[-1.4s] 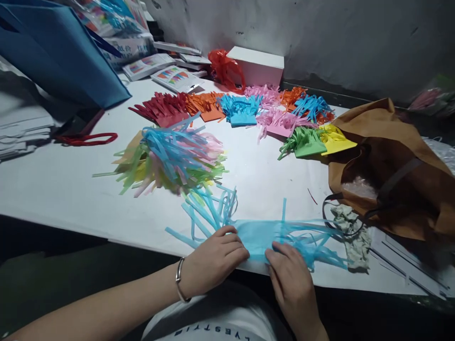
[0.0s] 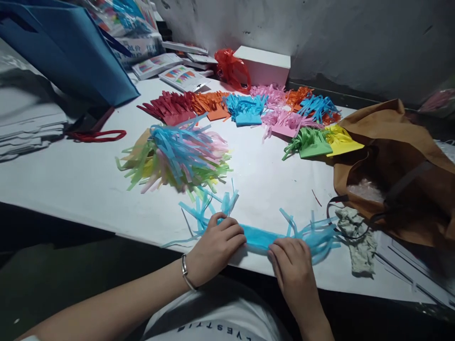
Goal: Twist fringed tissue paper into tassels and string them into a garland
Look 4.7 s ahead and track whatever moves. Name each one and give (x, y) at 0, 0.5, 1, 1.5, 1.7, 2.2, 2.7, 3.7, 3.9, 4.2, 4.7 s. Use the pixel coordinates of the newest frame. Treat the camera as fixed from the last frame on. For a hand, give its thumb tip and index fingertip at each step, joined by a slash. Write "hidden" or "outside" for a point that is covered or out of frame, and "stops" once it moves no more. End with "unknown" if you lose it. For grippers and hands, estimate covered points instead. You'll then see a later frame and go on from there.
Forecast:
light blue fringed tissue sheet: (258, 239) (258, 234) (255, 238) (260, 237) (254, 235) (258, 238) (266, 240) (269, 241) (268, 241) (271, 249) (280, 287)
left hand: (244, 238)/(245, 244) (245, 221)/(238, 227) (247, 234)/(245, 241) (242, 226)/(240, 231) (245, 230)/(246, 234) (251, 233)/(250, 235) (255, 227)/(249, 232) (257, 234)/(259, 236) (258, 235)/(257, 239) (262, 244)/(255, 248) (281, 283)/(277, 293)
right hand: (273, 252)/(267, 249) (273, 233)/(270, 230) (265, 244)/(260, 247) (277, 233)/(277, 235) (262, 239)/(257, 243) (266, 241)/(262, 245) (284, 244)/(281, 248) (285, 247)/(277, 245) (282, 250)/(273, 246) (272, 258)/(273, 255) (300, 296)/(284, 289)

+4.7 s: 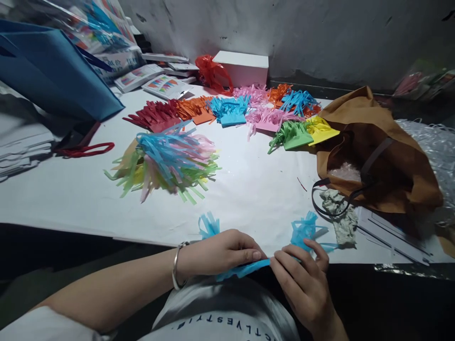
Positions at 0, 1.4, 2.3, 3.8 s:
light blue fringed tissue sheet: (266, 262) (275, 249) hidden (269, 264)
left hand: (265, 258)/(265, 269) (304, 226)/(312, 234) (350, 164)/(348, 162) (267, 249)/(270, 240)
right hand: (283, 267)/(269, 263) (307, 235)/(300, 237) unknown

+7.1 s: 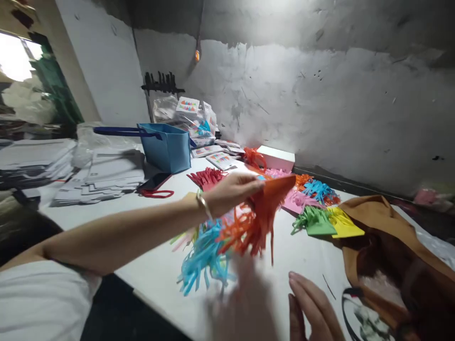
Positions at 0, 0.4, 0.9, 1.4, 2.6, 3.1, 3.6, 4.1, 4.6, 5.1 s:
stack of orange fringed tissue: (259, 208) outside outside outside outside outside outside stops
left hand: (268, 183)/(260, 197) (305, 304)/(301, 309) (296, 296)/(289, 303) (292, 307)/(290, 312) (302, 319)/(300, 321) (300, 324)/(304, 327) (302, 331)/(306, 331) (301, 331)/(309, 332) (303, 332)/(310, 334) (301, 327)/(308, 334)
right hand: (290, 297)/(286, 277) (312, 321)/(304, 304) (291, 312)/(290, 304) (296, 329)/(292, 310) (300, 336)/(300, 323) (307, 328)/(304, 329) (310, 331)/(304, 325) (310, 333)/outside (310, 330)/outside (305, 332)/outside

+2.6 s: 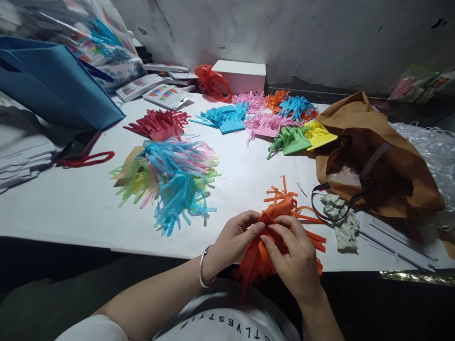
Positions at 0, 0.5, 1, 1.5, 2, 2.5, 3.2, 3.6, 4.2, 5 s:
left hand: (268, 224)/(268, 225) (267, 227)/(271, 227) (269, 231)/(273, 229) (268, 232)/(275, 230) (269, 232)/(276, 231) (267, 229)/(274, 231) (261, 221)/(266, 223) (261, 216)/(266, 217) (261, 216)/(266, 220) (273, 229)/(278, 232)
right hand: (268, 235)/(267, 227) (273, 228)/(272, 229) (276, 229)/(271, 226) (276, 230)/(274, 238) (276, 228)/(276, 242) (272, 231)/(277, 242) (289, 232)/(281, 225) (341, 216)/(339, 211) (346, 214)/(344, 210) (285, 242)/(279, 239)

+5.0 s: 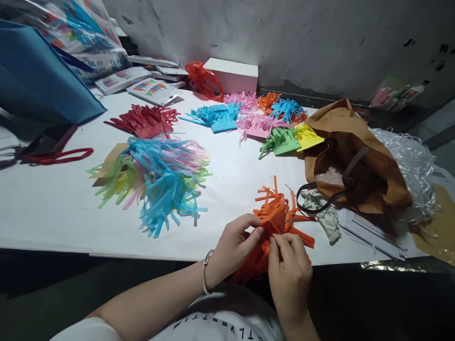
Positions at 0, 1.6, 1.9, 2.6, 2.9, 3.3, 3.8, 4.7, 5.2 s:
stack of orange fringed tissue: (272, 229) (265, 241) (265, 239) (210, 128) (203, 123) (188, 114) stops
orange fringed tissue sheet: hidden (282, 218) (282, 217) (288, 223) (290, 226) (295, 231) (294, 241) (331, 209) (251, 229)
left hand: (263, 227)/(268, 230) (260, 224)/(266, 223) (262, 225)/(265, 222) (175, 59)/(178, 74) unknown
right hand: (275, 239)/(269, 237) (289, 212)/(283, 211) (288, 211)/(282, 211) unknown

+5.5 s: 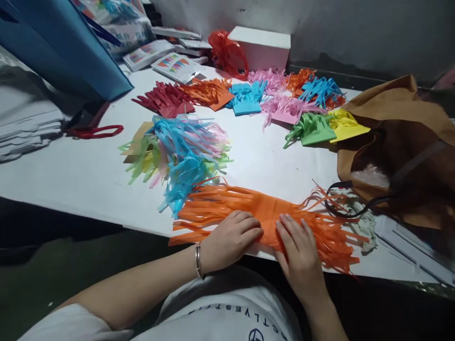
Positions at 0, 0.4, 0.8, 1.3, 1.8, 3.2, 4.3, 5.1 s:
left hand: (260, 239)/(265, 236) (257, 236)/(262, 237) (254, 213)/(256, 217) (258, 199)/(254, 202) (264, 207)/(269, 203) (258, 216)/(258, 221) (250, 218)/(251, 221) (260, 218)/(261, 221)
right hand: (279, 243)/(273, 225) (276, 250)/(273, 237) (287, 219)/(285, 226) (277, 228)/(277, 232) (278, 219)/(272, 215) (279, 224)/(273, 224) (281, 224)/(276, 223) (268, 221)/(266, 223)

